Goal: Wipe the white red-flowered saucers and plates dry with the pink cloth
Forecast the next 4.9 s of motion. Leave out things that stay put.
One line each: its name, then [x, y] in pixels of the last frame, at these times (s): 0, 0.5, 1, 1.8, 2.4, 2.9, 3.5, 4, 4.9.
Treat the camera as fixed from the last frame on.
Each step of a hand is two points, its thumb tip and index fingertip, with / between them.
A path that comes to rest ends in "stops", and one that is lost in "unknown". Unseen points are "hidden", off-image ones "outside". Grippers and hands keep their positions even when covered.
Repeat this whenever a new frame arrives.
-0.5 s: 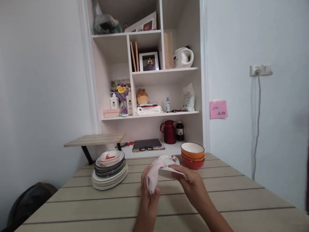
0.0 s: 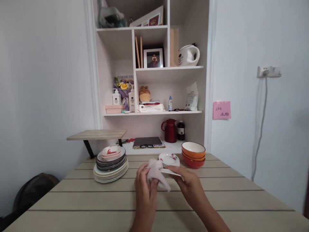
white saucer with red flowers: [167, 172] [167, 175] [164, 178] [162, 180] [161, 183] [161, 184] [163, 178] [164, 181] [162, 188]
pink cloth: [156, 173] [162, 178] [156, 180] [146, 178] [147, 180] [145, 176] [150, 183] [159, 184] [151, 178]
left hand: [154, 179]/[151, 169] [163, 190]/[159, 168] [158, 179]/[158, 174] [152, 174]/[148, 168] [152, 177]/[151, 173] [152, 173]/[148, 168] [152, 173]/[149, 168] [158, 186]/[163, 178] [156, 174]/[150, 170]
right hand: [174, 174]/[166, 168] [177, 175]/[166, 171] [167, 181]/[161, 177] [167, 174]/[164, 166] [163, 185]/[159, 179] [166, 173]/[161, 170] [169, 170]/[164, 165] [165, 184]/[162, 180] [165, 178]/[164, 174]

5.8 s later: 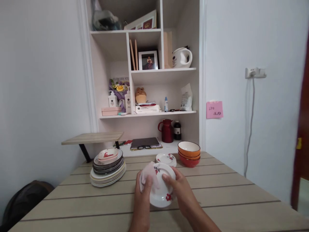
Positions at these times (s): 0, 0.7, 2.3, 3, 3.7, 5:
white saucer with red flowers: [160, 185] [163, 185] [164, 185] [161, 187] [162, 190] [159, 194]
pink cloth: [148, 177] [153, 177] [167, 193] [166, 194] [161, 187] [152, 183]
left hand: [150, 175]/[146, 169] [146, 191]/[157, 175] [162, 194]/[169, 190] [162, 194]/[167, 193] [156, 192]/[161, 187] [145, 190]/[150, 182]
right hand: [163, 175]/[162, 168] [166, 172]/[161, 170] [168, 174]/[164, 174] [165, 177]/[164, 176] [166, 177]/[165, 174] [162, 179]/[160, 176]

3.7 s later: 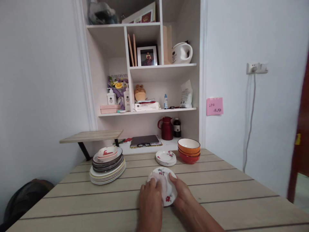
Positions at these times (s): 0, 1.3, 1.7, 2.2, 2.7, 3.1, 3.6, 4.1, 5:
pink cloth: [161, 184] [151, 180] [161, 185] [160, 183] [154, 181] [162, 187] [166, 186] [156, 182] [167, 188]
left hand: [156, 190]/[160, 184] [145, 187]/[149, 180] [155, 190]/[161, 182] [153, 192]/[160, 179] [147, 188]/[152, 179] [156, 193]/[160, 185] [155, 193]/[161, 182] [147, 190]/[150, 178] [156, 191]/[161, 184]

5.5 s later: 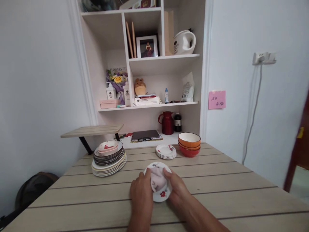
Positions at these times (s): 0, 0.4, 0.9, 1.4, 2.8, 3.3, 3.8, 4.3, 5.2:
white saucer with red flowers: [159, 182] [164, 175] hidden hidden [160, 180] [158, 184] [163, 175] [160, 179] [164, 175]
pink cloth: [157, 179] [161, 177] [163, 172] [164, 180] [156, 175] [161, 183] [168, 180] [158, 178] [169, 184]
left hand: [146, 180]/[149, 172] [156, 186]/[154, 162] [160, 177]/[166, 176] [157, 187]/[168, 177] [151, 181]/[156, 176] [156, 185]/[161, 175] [161, 190]/[167, 181] [152, 184]/[156, 176] [159, 188]/[165, 179]
right hand: [161, 169]/[160, 165] [168, 165]/[164, 164] unknown

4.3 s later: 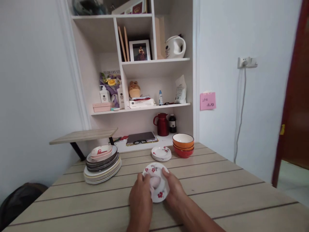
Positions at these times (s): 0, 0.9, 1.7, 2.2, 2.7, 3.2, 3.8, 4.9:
pink cloth: [154, 182] [164, 188] [160, 186] [161, 187] [159, 187] [160, 190] [162, 190] [158, 192]
left hand: [147, 188]/[151, 180] [155, 192]/[160, 182] [152, 191]/[156, 182] [155, 192]/[160, 180] [153, 191]/[160, 183] [152, 189]/[159, 181] [156, 198]/[166, 182] [151, 188]/[156, 186]

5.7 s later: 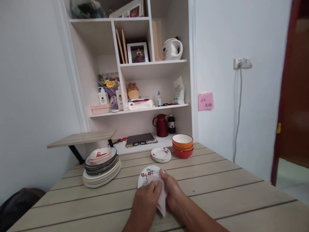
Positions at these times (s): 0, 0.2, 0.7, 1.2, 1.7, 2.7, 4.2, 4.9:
pink cloth: [160, 195] [148, 184] [152, 189] [158, 194] [159, 195] [157, 192] [159, 194] [153, 191]
left hand: [152, 193]/[160, 185] [140, 185]/[145, 176] [144, 187]/[150, 179] [151, 192]/[157, 186] [152, 194]/[158, 191] [152, 191]/[155, 185] [153, 193]/[157, 192] [148, 190]/[152, 190]

